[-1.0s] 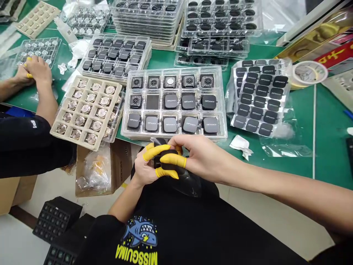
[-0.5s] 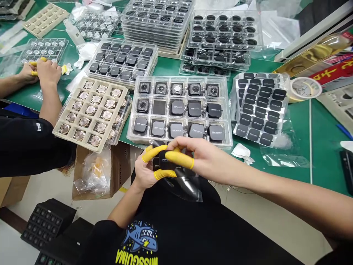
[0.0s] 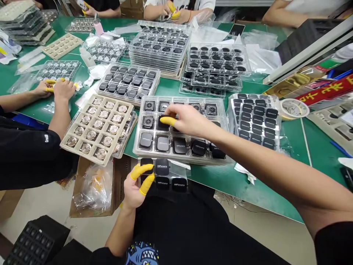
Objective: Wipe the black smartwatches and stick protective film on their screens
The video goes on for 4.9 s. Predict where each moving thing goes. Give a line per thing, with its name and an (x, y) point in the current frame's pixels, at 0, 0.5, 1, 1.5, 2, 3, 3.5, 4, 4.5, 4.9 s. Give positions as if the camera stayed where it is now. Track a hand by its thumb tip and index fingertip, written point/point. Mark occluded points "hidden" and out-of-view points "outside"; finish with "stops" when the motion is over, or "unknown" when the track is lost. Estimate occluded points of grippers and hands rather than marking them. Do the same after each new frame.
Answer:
black smartwatch: (148, 121) (146, 123) (147, 125) (187, 176) (202, 181) (207, 188) (199, 184) (202, 194) (199, 187) (207, 186)
clear sheet of black screen films: (164, 175) (159, 178) (158, 169) (173, 164) (183, 171) (189, 177) (185, 176) (207, 194) (203, 186) (211, 189)
white wiping cloth: (245, 172) (245, 172) (245, 172) (245, 172) (245, 172) (245, 172) (245, 172) (245, 172) (245, 172) (244, 163)
black protective screen film: (162, 166) (157, 171) (156, 161) hidden hidden (200, 160) (195, 164) (207, 178) (203, 172) (212, 172)
left hand: (153, 177)/(149, 167) (148, 179)/(150, 176) (148, 171)/(153, 167) (190, 177)/(182, 161) (198, 179)/(189, 172) (199, 205)/(199, 169) (198, 199)/(190, 170) (201, 207)/(194, 181) (197, 198)/(191, 173) (210, 207)/(204, 177)
right hand: (163, 121)/(165, 123) (143, 125)/(148, 119) (149, 126)/(145, 123) (174, 165)/(180, 162) (185, 169)/(199, 169) (198, 183)/(203, 179) (209, 187)/(210, 195) (293, 159)/(313, 167) (292, 150)/(306, 148) (243, 168)/(239, 166)

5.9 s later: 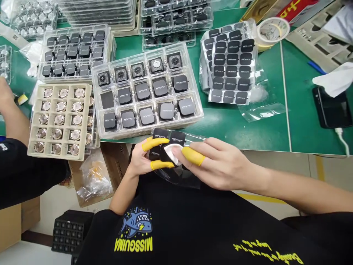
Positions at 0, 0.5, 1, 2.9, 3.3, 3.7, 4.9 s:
black smartwatch: (167, 152) (164, 149) (162, 148) (152, 149) (149, 149) (149, 147) (142, 149)
clear sheet of black screen films: (175, 156) (173, 155) (172, 157) (162, 152) (164, 156) (160, 147) (158, 155)
white wiping cloth: (173, 152) (173, 151) (166, 144) (155, 160) (162, 132) (161, 157) hidden
black protective screen film: (178, 138) (174, 135) (172, 132) (165, 135) (163, 134) (160, 132) (152, 131)
left hand: (174, 171)/(168, 143) (170, 166)/(166, 139) (165, 169)/(163, 139) (157, 171)/(151, 139) (156, 170)/(146, 136) (154, 170)/(148, 136) (148, 170)/(141, 135)
right hand: (185, 160)/(163, 165) (185, 155)/(166, 160) (178, 149)/(170, 149) (167, 164)/(156, 163) (183, 132)/(161, 131) (175, 163)/(160, 164) unknown

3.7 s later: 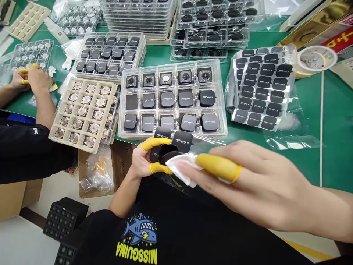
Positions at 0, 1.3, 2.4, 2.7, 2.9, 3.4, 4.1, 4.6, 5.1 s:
black smartwatch: (168, 153) (161, 154) (171, 158) (176, 159) (175, 161) (169, 159) (174, 161) (178, 165) (179, 166)
clear sheet of black screen films: (179, 156) (177, 163) (183, 164) (189, 165) (185, 167) (185, 163) stops
white wiping cloth: (182, 166) hidden (247, 135) stops
black protective screen film: (182, 141) (175, 139) (182, 144) (187, 144) (186, 147) (186, 145) (189, 147) (189, 150) (189, 150)
left hand: (170, 178)/(168, 142) (165, 177)/(162, 140) (174, 179)/(168, 144) (182, 180)/(173, 145) (178, 181)/(172, 148) (172, 178)/(168, 146) (184, 179)/(174, 149) (187, 180)/(180, 153) (186, 178)/(182, 153)

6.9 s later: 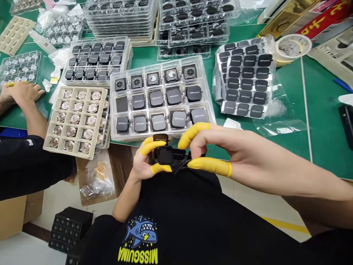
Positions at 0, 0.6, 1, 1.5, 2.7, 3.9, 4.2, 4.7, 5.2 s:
black protective screen film: (181, 165) (169, 156) (168, 156) stops
right hand: (188, 161)/(196, 164) (166, 152)/(174, 151) (164, 153)/(172, 152) (164, 152)/(173, 151) (166, 149)/(171, 152) (166, 152)/(172, 152) (166, 152)/(172, 152) (166, 152)/(171, 152) (166, 151)/(169, 150)

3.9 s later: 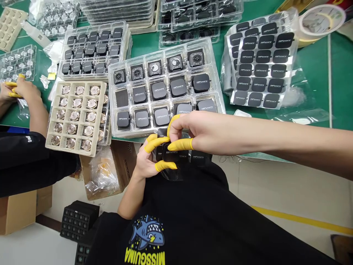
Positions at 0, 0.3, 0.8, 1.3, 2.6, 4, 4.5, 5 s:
black smartwatch: (170, 152) (170, 152) (169, 152) (168, 152) (141, 126) (121, 97) stops
black smartwatch: (120, 76) (120, 76) (120, 76) (120, 76) (120, 76) (117, 70) (186, 146) (187, 139)
clear sheet of black screen films: (181, 157) (181, 157) (181, 157) (180, 157) (154, 154) (144, 157) (178, 153) (184, 157)
black protective screen film: (171, 152) (171, 152) (170, 152) (169, 152) (141, 126) (121, 97) stops
left hand: (170, 172)/(162, 141) (170, 172)/(163, 141) (172, 172)/(163, 140) (173, 170)/(161, 140) (146, 153)/(136, 139) (135, 153)/(140, 151) (186, 159)/(180, 139) (179, 152)/(179, 137)
right hand: (170, 149)/(176, 148) (169, 148)/(176, 148) (169, 149)/(175, 149) (170, 147)/(173, 146) (134, 122)/(142, 122) (118, 79)/(113, 69) (172, 146)/(182, 142) (188, 140)/(182, 141)

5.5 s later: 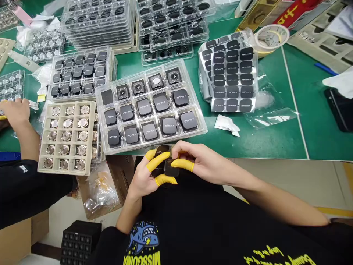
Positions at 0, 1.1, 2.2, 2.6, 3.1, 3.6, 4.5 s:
black smartwatch: (172, 167) (177, 162) (178, 161) (173, 165) (168, 168) (164, 170) (154, 161)
clear sheet of black screen films: (172, 173) (181, 161) (185, 160) (181, 159) (176, 161) (175, 162) (166, 168)
white wiping cloth: (227, 125) (227, 125) (227, 141) (173, 176) (179, 172) (176, 170) (178, 156)
left hand: (177, 182)/(169, 153) (173, 175)/(168, 153) (182, 183)/(175, 151) (176, 174)/(172, 155) (172, 182)/(168, 156) (170, 187)/(167, 157) (162, 179)/(157, 149)
right hand: (170, 162)/(174, 162) (290, 86)/(294, 91) (229, 142)/(226, 142) (184, 180)/(169, 175) (192, 180)/(179, 183) (186, 184)/(170, 186) (187, 166)/(167, 163)

